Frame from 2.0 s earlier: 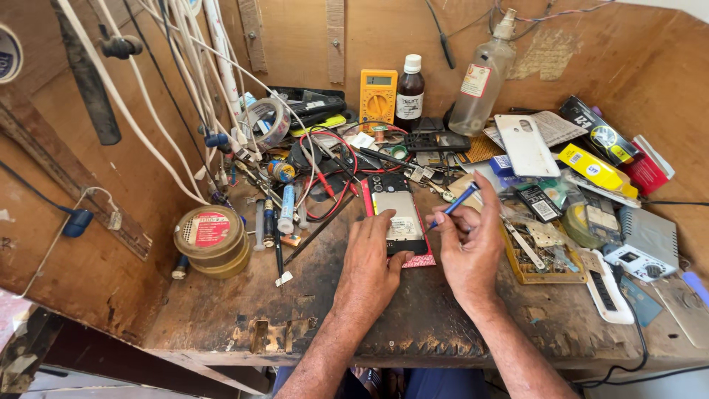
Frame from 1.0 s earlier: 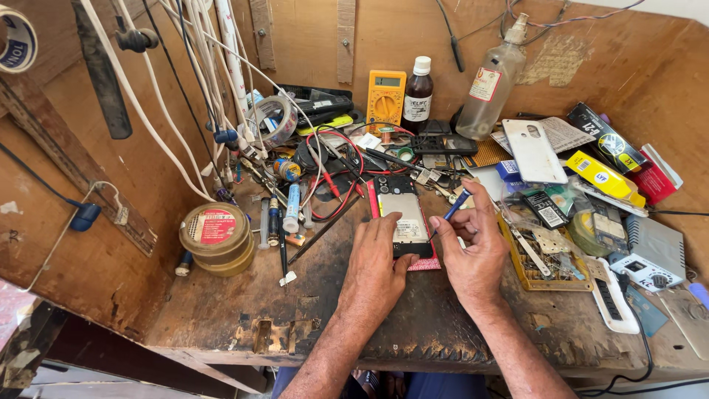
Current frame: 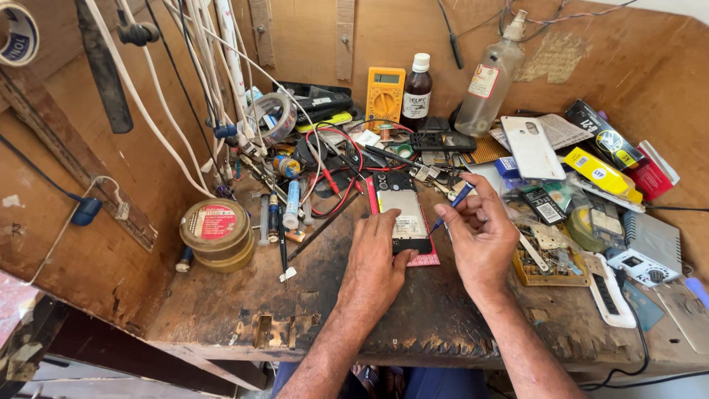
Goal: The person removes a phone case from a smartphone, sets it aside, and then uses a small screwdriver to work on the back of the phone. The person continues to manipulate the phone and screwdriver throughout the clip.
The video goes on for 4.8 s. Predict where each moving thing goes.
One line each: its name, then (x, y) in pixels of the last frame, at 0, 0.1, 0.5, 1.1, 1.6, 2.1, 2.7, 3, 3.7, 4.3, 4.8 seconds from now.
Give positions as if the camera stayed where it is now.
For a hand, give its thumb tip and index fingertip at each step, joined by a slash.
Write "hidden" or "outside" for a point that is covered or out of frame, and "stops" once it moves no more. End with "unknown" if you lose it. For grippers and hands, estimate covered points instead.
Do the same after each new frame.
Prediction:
small blue screwdriver: (452, 206) (451, 206) (451, 206) (448, 206) (452, 204) (450, 204) (459, 205) (426, 206) (404, 208) stops
left hand: (411, 255)/(396, 211) (412, 256)/(396, 212) (411, 255)/(396, 212) (412, 255)/(395, 212) (411, 256)/(395, 212) (411, 254)/(388, 212) (406, 254)/(385, 211) (407, 255)/(381, 209) stops
right hand: (440, 211)/(462, 174) (445, 208)/(462, 172) (450, 204)/(463, 172) (441, 205)/(452, 177) (449, 204)/(461, 168) (444, 212)/(464, 167) (457, 210)/(485, 170) (423, 208)/(445, 171) (400, 213)/(415, 175) stops

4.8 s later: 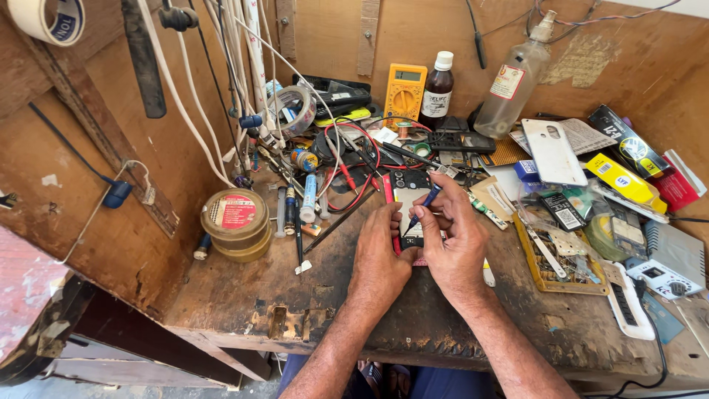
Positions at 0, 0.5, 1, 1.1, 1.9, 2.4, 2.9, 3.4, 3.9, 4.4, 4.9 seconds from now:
right hand: (418, 209)/(435, 174) (410, 213)/(423, 165) (408, 211)/(427, 166) (406, 212)/(421, 167) (408, 203)/(420, 168) (417, 198)/(419, 165) (414, 201)/(422, 167) (417, 198)/(421, 164) (413, 199)/(423, 166) (418, 198)/(425, 164) (430, 201)/(445, 161)

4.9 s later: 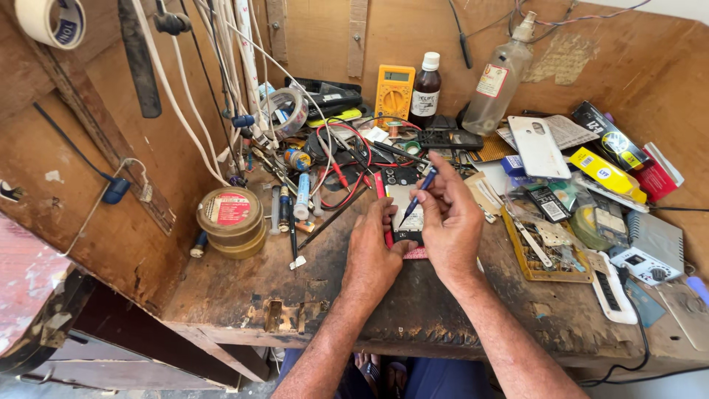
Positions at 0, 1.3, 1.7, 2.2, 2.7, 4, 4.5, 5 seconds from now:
small blue screwdriver: (419, 196) (464, 199) (507, 201) (490, 207) (461, 207) (438, 210) stops
black smartphone with exposed silver battery: (404, 206) (413, 207) (426, 201) (426, 201) (416, 207) (409, 205) stops
left hand: (414, 247)/(390, 200) (429, 238)/(422, 205) (447, 218)/(457, 191) (408, 196)/(410, 181) (401, 224)/(401, 217) stops
right hand: (420, 194)/(432, 155) (467, 195)/(492, 163) (516, 194)/(547, 170) (495, 201)/(520, 174) (455, 208)/(478, 175) (426, 223)/(445, 180) (434, 210)/(441, 180) (427, 207)/(435, 178)

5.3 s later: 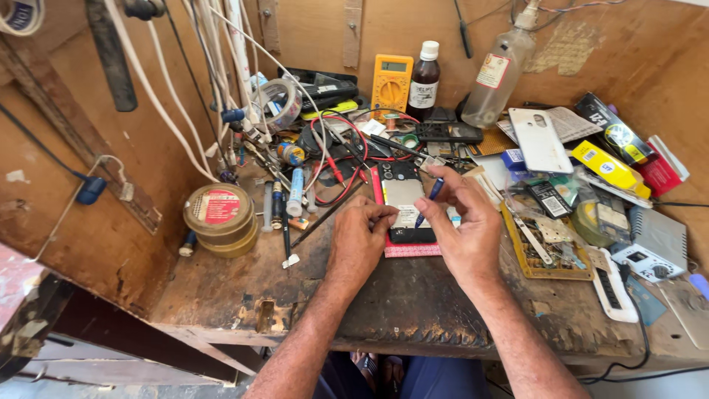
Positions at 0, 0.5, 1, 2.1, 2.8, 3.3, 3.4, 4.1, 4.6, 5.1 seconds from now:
small blue screwdriver: (429, 202) (432, 200) (433, 198) (461, 183) (457, 197) (450, 200) stops
left hand: (394, 216)/(394, 210) (395, 217)/(395, 211) (404, 224)/(406, 213) (415, 250)/(405, 203) (410, 245)/(406, 206) stops
right hand: (426, 202)/(435, 170) (432, 196)/(435, 175) (425, 206)/(442, 161) (455, 186)/(487, 144) (449, 202)/(474, 162) (440, 206)/(465, 170) (438, 207)/(462, 171) (434, 209)/(454, 174) (445, 198)/(450, 169) (444, 199)/(453, 169)

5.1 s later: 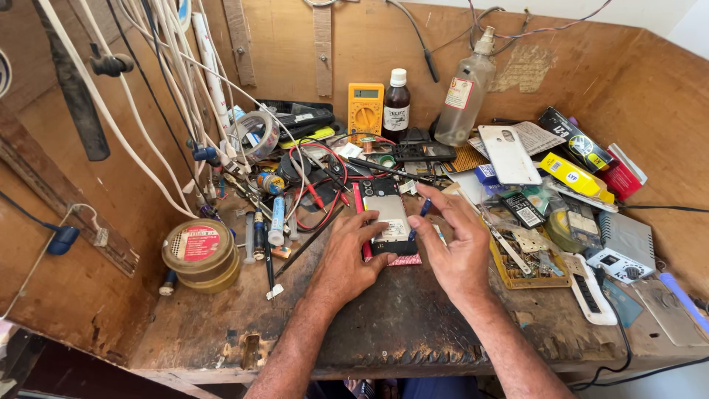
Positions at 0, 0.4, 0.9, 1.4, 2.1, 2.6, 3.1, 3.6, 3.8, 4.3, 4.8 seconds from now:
small blue screwdriver: (421, 218) (422, 218) (424, 217) (450, 216) (437, 223) stops
right hand: (418, 218)/(424, 189) (416, 216)/(425, 187) (422, 217)/(432, 181) (445, 219)/(464, 183) (429, 225)/(446, 197) (434, 227)/(449, 190) (423, 230)/(436, 189) (426, 228)/(437, 193) (428, 229)/(438, 195) (429, 231)/(447, 193) (422, 230)/(444, 192)

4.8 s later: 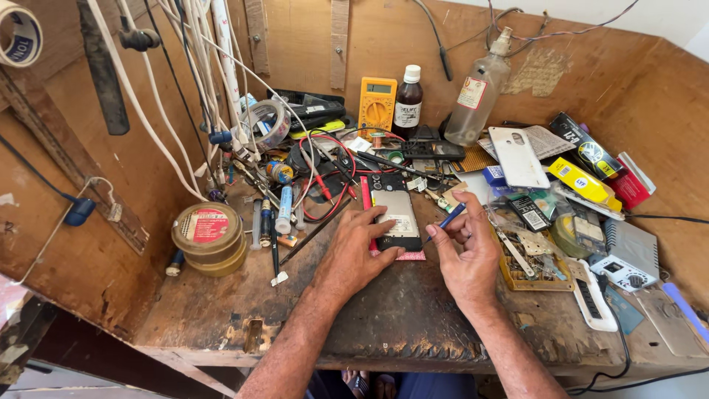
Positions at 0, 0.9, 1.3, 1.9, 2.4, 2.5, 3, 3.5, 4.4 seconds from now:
small blue screwdriver: (446, 221) (449, 216) (447, 217) (441, 212) (442, 215) (442, 213) (437, 213) (442, 214) (405, 214)
left hand: (398, 254)/(391, 222) (396, 255)/(391, 222) (393, 258)/(388, 220) (388, 257)/(386, 223) (369, 235)/(383, 212) (361, 236)/(377, 203) (359, 238)/(373, 197) (363, 238)/(375, 200) (366, 238)/(377, 201)
right hand: (431, 227)/(455, 191) (443, 228)/(462, 186) (443, 216)/(455, 182) (435, 212)/(445, 182) (441, 211)/(449, 180) (444, 211)/(450, 178) (435, 217)/(441, 187) (438, 219)/(451, 179) (401, 219)/(419, 180)

